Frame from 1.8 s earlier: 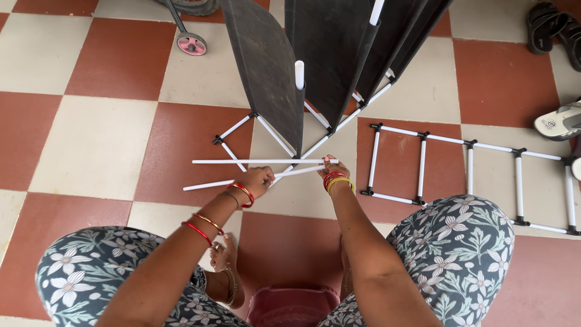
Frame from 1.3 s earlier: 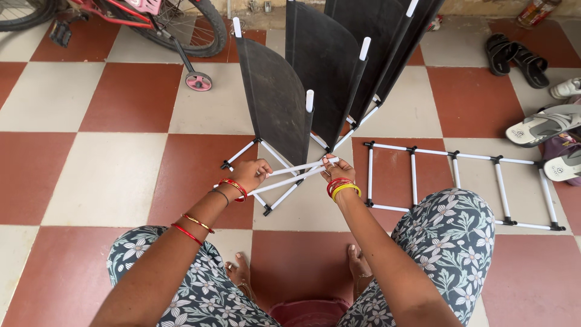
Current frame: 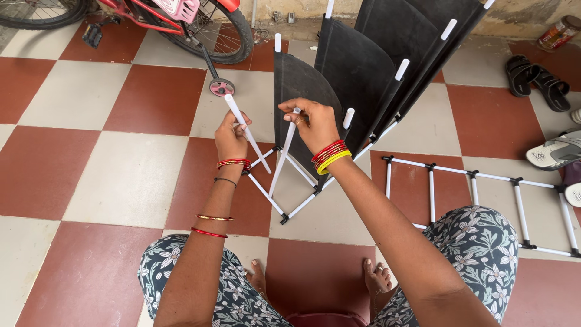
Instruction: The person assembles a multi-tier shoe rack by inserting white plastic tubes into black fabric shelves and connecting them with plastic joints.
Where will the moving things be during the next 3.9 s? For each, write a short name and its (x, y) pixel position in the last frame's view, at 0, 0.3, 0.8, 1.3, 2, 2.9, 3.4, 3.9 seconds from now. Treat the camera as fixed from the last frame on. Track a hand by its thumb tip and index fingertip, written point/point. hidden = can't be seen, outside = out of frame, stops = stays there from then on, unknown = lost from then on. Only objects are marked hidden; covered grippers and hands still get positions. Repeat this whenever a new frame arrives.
white plastic tube: (249, 134) (238, 134) (227, 133) (221, 134) (217, 138) (216, 140) (211, 141) (224, 142)
left hand: (238, 128)/(246, 118) (228, 127)/(234, 120) (218, 128)/(223, 120) (207, 130)/(213, 122) (207, 130)/(211, 125) (206, 135)/(208, 126) (199, 134)/(202, 125) (222, 114)/(220, 120)
right hand: (289, 115)/(282, 107) (291, 117)/(286, 108) (301, 125)/(297, 122) (302, 125)/(297, 121) (302, 118)/(297, 114) (301, 119)/(296, 115) (300, 121)/(296, 117) (292, 122)/(288, 119)

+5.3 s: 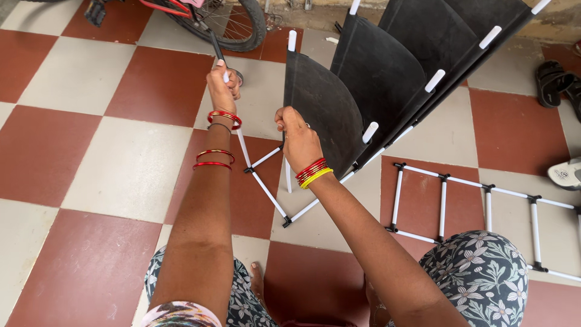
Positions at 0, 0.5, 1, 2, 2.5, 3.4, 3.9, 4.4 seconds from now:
white plastic tube: (236, 123) (236, 123) (231, 126) (231, 137) stops
white plastic tube: (286, 159) (289, 157) (290, 168) (285, 186) (283, 189) (281, 187) (279, 186) (281, 198)
left hand: (219, 61)/(224, 83) (214, 66)/(220, 88) (227, 96)/(195, 95) (285, 174)/(286, 155) (282, 171)/(282, 164) (273, 173)/(278, 165) (284, 172)/(280, 168) (285, 175)/(284, 167)
right hand: (290, 127)/(281, 120) (291, 131)/(281, 121) (293, 135)/(282, 125) (284, 151)/(278, 141) (281, 149)/(275, 142) (272, 145)/(268, 142) (268, 145)/(262, 140) (270, 162)/(265, 158)

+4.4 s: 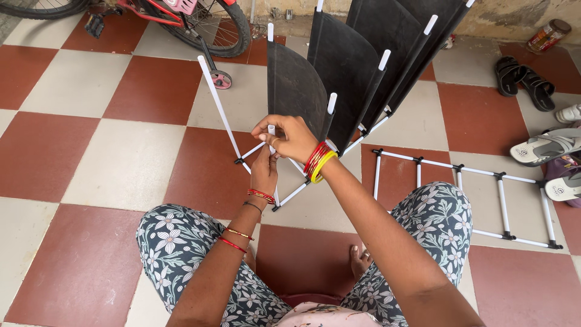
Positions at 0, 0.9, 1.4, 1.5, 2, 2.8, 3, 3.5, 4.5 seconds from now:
white plastic tube: (273, 163) (262, 169) (253, 177) (253, 175) (263, 165) (235, 160) (220, 155) (203, 150) (203, 150)
rack with black fabric shelves: (341, 84) (346, 89) (339, 91) (337, 89) (339, 88) (333, 99) (322, 98) (319, 99) (307, 98)
left hand: (276, 153)/(275, 147) (276, 171)/(277, 160) (279, 174)/(272, 166) (287, 163)/(272, 159) (291, 156)/(287, 161) (245, 145)/(236, 154) (228, 139)/(217, 144) (293, 138)/(266, 119) (334, 134)/(328, 127)
right hand: (263, 134)/(258, 132) (244, 123)/(253, 132) (238, 153)/(240, 155) (246, 143)/(244, 147) (254, 121)/(260, 127) (309, 136)/(317, 109) (316, 133)/(326, 110) (329, 126)/(350, 97) (345, 138)/(352, 113)

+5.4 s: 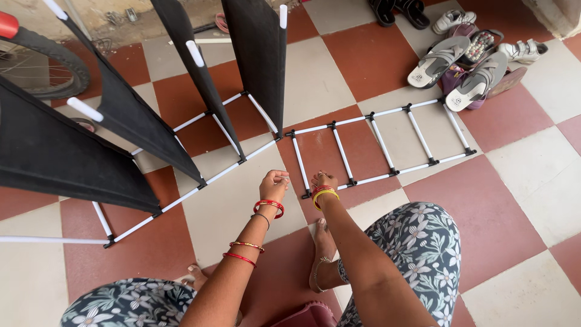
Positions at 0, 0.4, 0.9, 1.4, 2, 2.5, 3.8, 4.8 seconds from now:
white ladder-shaped tube frame: (382, 144) (382, 144) (382, 144) (381, 136) (387, 128) (367, 125) (265, 141) (260, 124)
left hand: (284, 181)/(287, 175) (291, 186)/(294, 182) (294, 186)/(297, 183) (292, 188)/(295, 185) (300, 177)/(302, 165) (283, 166)/(277, 146) (207, 134)/(209, 145) (215, 173)/(215, 167)
right hand: (320, 170)/(319, 170) (323, 182)/(319, 178) (323, 178)/(321, 182) (325, 174)/(324, 179) (333, 158)/(337, 160) (302, 142)/(309, 146) (317, 140)/(329, 125) (258, 125)/(256, 120)

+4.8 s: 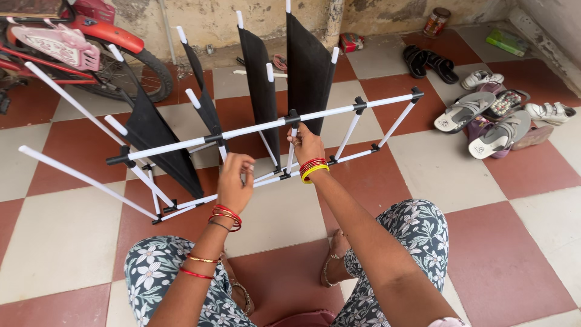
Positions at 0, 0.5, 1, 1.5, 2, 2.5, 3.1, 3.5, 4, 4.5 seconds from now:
white ladder-shaped tube frame: (291, 147) (248, 145) (219, 143) (210, 137) (210, 131) (199, 121) (183, 100) (171, 91) (169, 87) (177, 84)
left hand: (248, 169)/(250, 164) (252, 164)/(246, 151) (223, 155)/(225, 146) (213, 147)/(218, 142) (210, 144)/(214, 139) (202, 139)/(208, 138) (191, 113)/(197, 117) (176, 97)/(182, 102) (170, 81)/(179, 89) (177, 72)/(182, 81)
right hand: (292, 138)/(291, 133) (241, 138)/(241, 129) (232, 131)/(229, 130) (272, 160)/(267, 151) (240, 151)/(249, 149) (238, 181)/(240, 171) (288, 162)/(285, 158) (335, 147)/(323, 142) (391, 88)/(377, 101) (355, 66)/(351, 48)

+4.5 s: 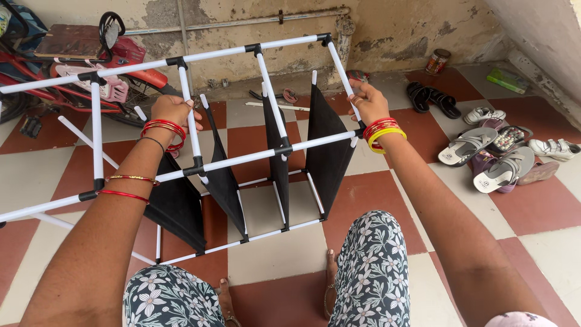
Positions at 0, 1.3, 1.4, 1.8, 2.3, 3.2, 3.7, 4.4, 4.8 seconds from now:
white ladder-shaped tube frame: (190, 111) (194, 124) (191, 125) (195, 129) (193, 133) (197, 136) stops
left hand: (191, 100)/(195, 108) (196, 110)/(190, 103) (194, 114)/(189, 107) (201, 114)/(190, 100) (334, 138)/(322, 135) (334, 141)/(322, 149) stops
right hand: (353, 96)/(349, 81) (339, 95)/(336, 86) (337, 96)/(333, 87) (337, 100)/(333, 92) (336, 102)/(333, 93) (346, 144)/(349, 138) stops

